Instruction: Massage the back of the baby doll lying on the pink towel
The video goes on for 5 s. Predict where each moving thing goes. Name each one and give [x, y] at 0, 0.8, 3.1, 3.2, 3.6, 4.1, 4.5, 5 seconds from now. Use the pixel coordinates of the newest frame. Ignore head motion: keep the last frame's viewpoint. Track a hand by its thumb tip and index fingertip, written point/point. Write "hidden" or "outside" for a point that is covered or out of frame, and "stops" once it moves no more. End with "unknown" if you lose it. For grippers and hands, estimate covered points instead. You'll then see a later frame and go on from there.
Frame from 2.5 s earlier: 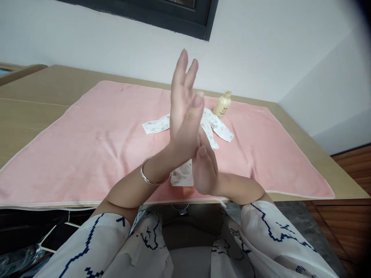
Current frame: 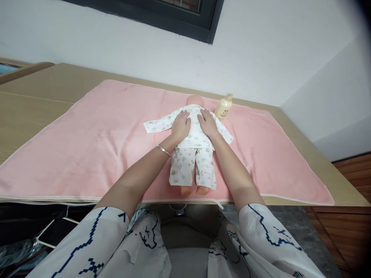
right hand: [198, 115]/[198, 109] [196, 117]/[198, 117] unknown

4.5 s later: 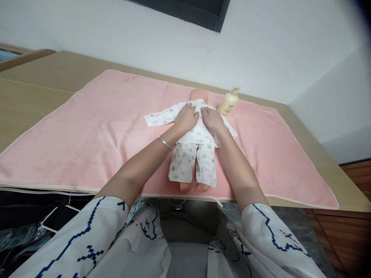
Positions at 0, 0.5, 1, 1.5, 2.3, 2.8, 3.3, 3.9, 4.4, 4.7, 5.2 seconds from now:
left hand: [196, 112]/[197, 110] [196, 109]/[194, 109] [201, 115]/[197, 113] [196, 108]/[192, 104] [195, 111]/[193, 104] [195, 111]/[192, 105] [195, 110]/[193, 105] [190, 107]/[192, 106] stops
right hand: [202, 107]/[200, 114] [202, 109]/[201, 113] [205, 106]/[202, 111] [200, 110]/[201, 114] [201, 108]/[202, 104] [201, 109]/[203, 104] [201, 109]/[202, 105] [199, 110]/[198, 101] [202, 107]/[202, 98] [198, 110]/[197, 103] [197, 113]/[199, 105]

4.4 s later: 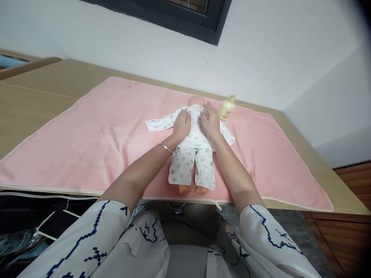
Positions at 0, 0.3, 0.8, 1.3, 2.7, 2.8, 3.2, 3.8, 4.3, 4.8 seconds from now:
left hand: [189, 113]/[191, 112] [190, 112]/[191, 111] [190, 112]/[193, 113] [190, 112]/[192, 112] [191, 112]/[192, 112] [190, 113]/[192, 112] [190, 112]/[192, 113] [191, 118]/[195, 114] [194, 116]/[192, 108] [195, 118]/[195, 112]
right hand: [201, 113]/[201, 105] [197, 116]/[197, 109] [196, 118]/[198, 111] [196, 118]/[198, 111] [196, 118]/[198, 111] [196, 118]/[198, 111] [196, 118]/[198, 111] [198, 116]/[200, 111] [198, 118]/[200, 119] [199, 118]/[200, 115]

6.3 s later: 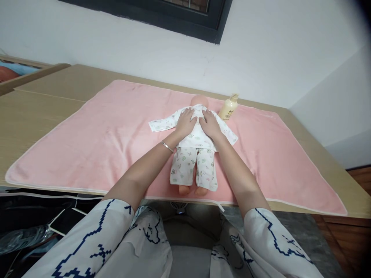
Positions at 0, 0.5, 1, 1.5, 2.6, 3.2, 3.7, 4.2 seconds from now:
left hand: [195, 117]/[195, 110] [192, 113]/[193, 109] [193, 113]/[193, 110] [220, 122]/[215, 109] [216, 87]/[224, 91] [211, 93]/[218, 100] [195, 86]/[209, 86] [213, 113]/[214, 94]
right hand: [200, 117]/[201, 109] [199, 117]/[200, 109] [201, 116]/[200, 108] [233, 103]/[234, 88] [232, 106]/[233, 91] [230, 105]/[232, 93] [192, 106]/[192, 88] [207, 110]/[204, 83]

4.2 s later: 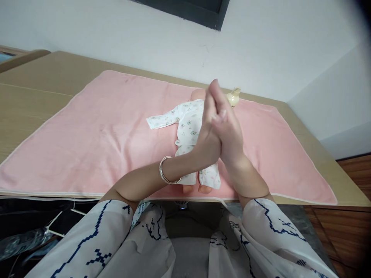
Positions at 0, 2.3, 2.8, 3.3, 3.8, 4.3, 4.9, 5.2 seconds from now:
left hand: [221, 112]/[221, 90] [262, 174]/[264, 124] [205, 94]/[240, 79] [203, 97]/[207, 91] [200, 111]/[201, 108] [196, 110]/[199, 109] stops
right hand: [218, 110]/[212, 79] [275, 115]/[244, 76] [188, 144]/[193, 92] [220, 108]/[228, 71] [204, 110]/[204, 104] [205, 110]/[204, 105] [205, 111]/[208, 106] [198, 114]/[197, 107]

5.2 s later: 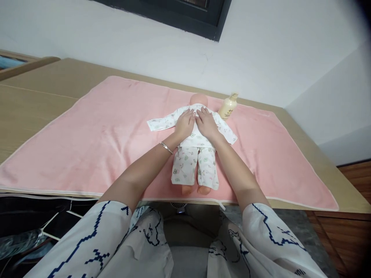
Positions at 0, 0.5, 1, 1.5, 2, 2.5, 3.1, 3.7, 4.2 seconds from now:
right hand: [197, 117]/[196, 110] [197, 119]/[198, 112] [201, 114]/[206, 109] [201, 116]/[203, 113] [205, 113]/[205, 111] [203, 115]/[202, 111] [202, 115]/[201, 116] [202, 115]/[203, 109] [202, 116]/[203, 116]

